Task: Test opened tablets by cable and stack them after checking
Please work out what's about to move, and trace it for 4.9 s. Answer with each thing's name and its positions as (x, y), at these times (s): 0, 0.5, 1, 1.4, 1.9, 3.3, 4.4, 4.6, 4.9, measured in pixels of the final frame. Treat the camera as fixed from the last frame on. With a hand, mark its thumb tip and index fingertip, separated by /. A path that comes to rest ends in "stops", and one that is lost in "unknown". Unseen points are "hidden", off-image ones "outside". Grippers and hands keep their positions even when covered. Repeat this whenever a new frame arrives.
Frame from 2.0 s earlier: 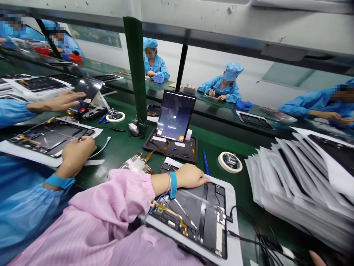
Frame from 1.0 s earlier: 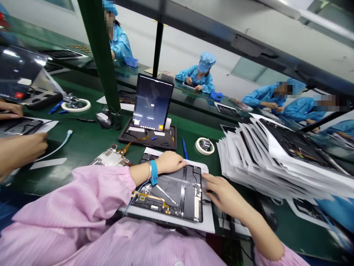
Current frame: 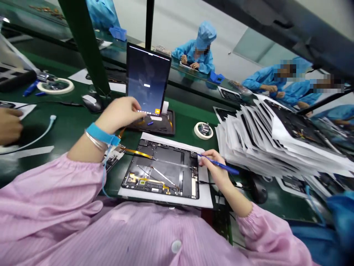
opened black tablet on white foam sheet: (163, 171) (163, 171) (163, 171) (163, 171) (163, 171) (161, 169) (167, 87) stops
opened black tablet on white foam sheet: (224, 115) (224, 115) (224, 115) (224, 115) (224, 115) (224, 115) (205, 106) (204, 106) (198, 102)
blue pen: (220, 165) (216, 160) (217, 148) (217, 160) (216, 159) (178, 124) stops
orange flex test cable: (139, 154) hidden hidden hidden hidden (143, 111) (149, 114) stops
left hand: (146, 114)/(138, 112) (156, 160)/(152, 159) (151, 156)/(150, 159) (156, 156)/(154, 157) (156, 156)/(154, 157) (151, 102)/(149, 106) (157, 109)/(156, 113) stops
right hand: (201, 156)/(203, 155) (199, 157)/(202, 162) (200, 145)/(201, 148) (200, 157)/(203, 161) (199, 157)/(202, 161) (178, 142)/(182, 144) (203, 117)/(205, 113) (202, 116)/(204, 113) (202, 109)/(206, 106)

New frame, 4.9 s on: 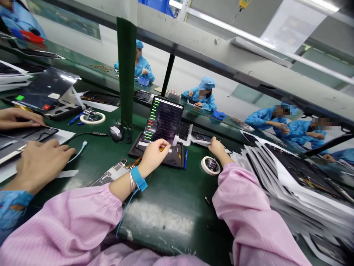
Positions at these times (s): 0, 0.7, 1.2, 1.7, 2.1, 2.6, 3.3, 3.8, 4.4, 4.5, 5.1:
opened black tablet on white foam sheet: (204, 138) (183, 199) (167, 203) (168, 206) stops
orange flex test cable: (162, 148) (146, 136) hidden hidden hidden hidden (150, 186) (151, 187) stops
black cable with straight plug: (208, 201) hidden hidden hidden hidden hidden hidden hidden (222, 213) (218, 216) (212, 215)
left hand: (170, 146)/(170, 148) (156, 138)/(156, 139) (159, 182)/(160, 184) (154, 188)/(156, 190) (154, 189)/(156, 191) (156, 190)/(157, 191) (167, 147)/(166, 134) (192, 175)/(189, 175) (189, 182)/(184, 179) (189, 182)/(185, 180) (192, 186)/(188, 184)
right hand: (208, 145)/(211, 143) (197, 232)/(191, 222) (163, 193)/(163, 191) (160, 190)/(162, 191) (160, 190)/(162, 191) (161, 190)/(162, 191) (162, 187)/(164, 190) (179, 207)/(175, 204) (219, 213)/(219, 222) (218, 215)/(215, 221) (210, 217)/(205, 212)

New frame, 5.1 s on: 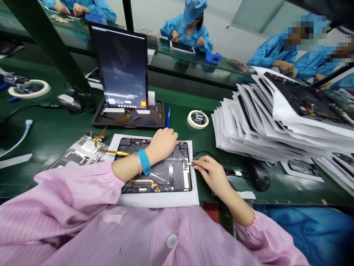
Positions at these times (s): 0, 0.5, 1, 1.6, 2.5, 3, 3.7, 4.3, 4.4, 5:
opened black tablet on white foam sheet: (155, 166) (158, 169) (161, 172) (157, 169) (158, 170) (158, 170) (158, 170) (158, 170) (158, 170) (155, 179)
left hand: (178, 142)/(174, 140) (184, 141)/(178, 144) (184, 142)/(177, 145) (182, 143)/(175, 147) (103, 96)/(105, 89) (114, 99)/(105, 92) (129, 99)/(121, 82) (134, 94)/(132, 77) (144, 104)/(145, 89) (175, 148)/(172, 147)

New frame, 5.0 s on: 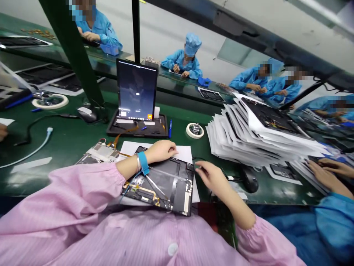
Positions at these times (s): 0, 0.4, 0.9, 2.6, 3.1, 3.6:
opened black tablet on white foam sheet: (160, 181) (159, 179) (158, 170) stops
black cable with straight plug: (198, 167) (199, 157) hidden hidden hidden hidden
black computer mouse: (249, 179) (249, 179) (249, 179) hidden hidden (241, 169)
left hand: (177, 153)/(174, 153) (178, 158)/(173, 155) (177, 148)/(165, 151) stops
right hand: (198, 170)/(193, 163) (200, 160)/(196, 152) (194, 164)/(194, 165) unknown

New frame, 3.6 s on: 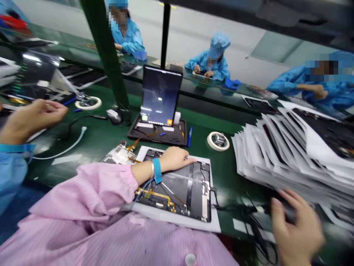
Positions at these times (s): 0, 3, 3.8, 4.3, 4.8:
blue pen: (190, 136) (190, 136) (190, 136) (196, 148) (241, 172)
left hand: (196, 160)/(184, 161) (197, 160)/(185, 160) (144, 115)/(142, 105) (144, 117)/(141, 115) (166, 148)/(161, 147)

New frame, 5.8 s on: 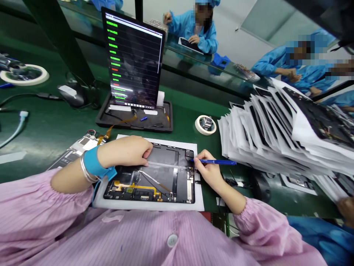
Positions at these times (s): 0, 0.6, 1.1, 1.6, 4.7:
opened black tablet on white foam sheet: (152, 174) (152, 174) (152, 174) (151, 180) (162, 79)
opened black tablet on white foam sheet: hidden hidden (230, 106) (230, 106) outside
blue pen: (214, 162) (196, 137) (176, 130) stops
orange flex test cable: (145, 163) (139, 161) (138, 161) (139, 155) (106, 129)
left hand: (147, 164)/(142, 159) (140, 161)/(139, 166) (140, 159)/(140, 164) (145, 152)/(145, 156) (145, 127)/(143, 125)
right hand: (195, 158)/(198, 162) (191, 131)/(188, 128) (203, 126)/(206, 118) (171, 147)/(175, 147) (253, 37)/(259, 34)

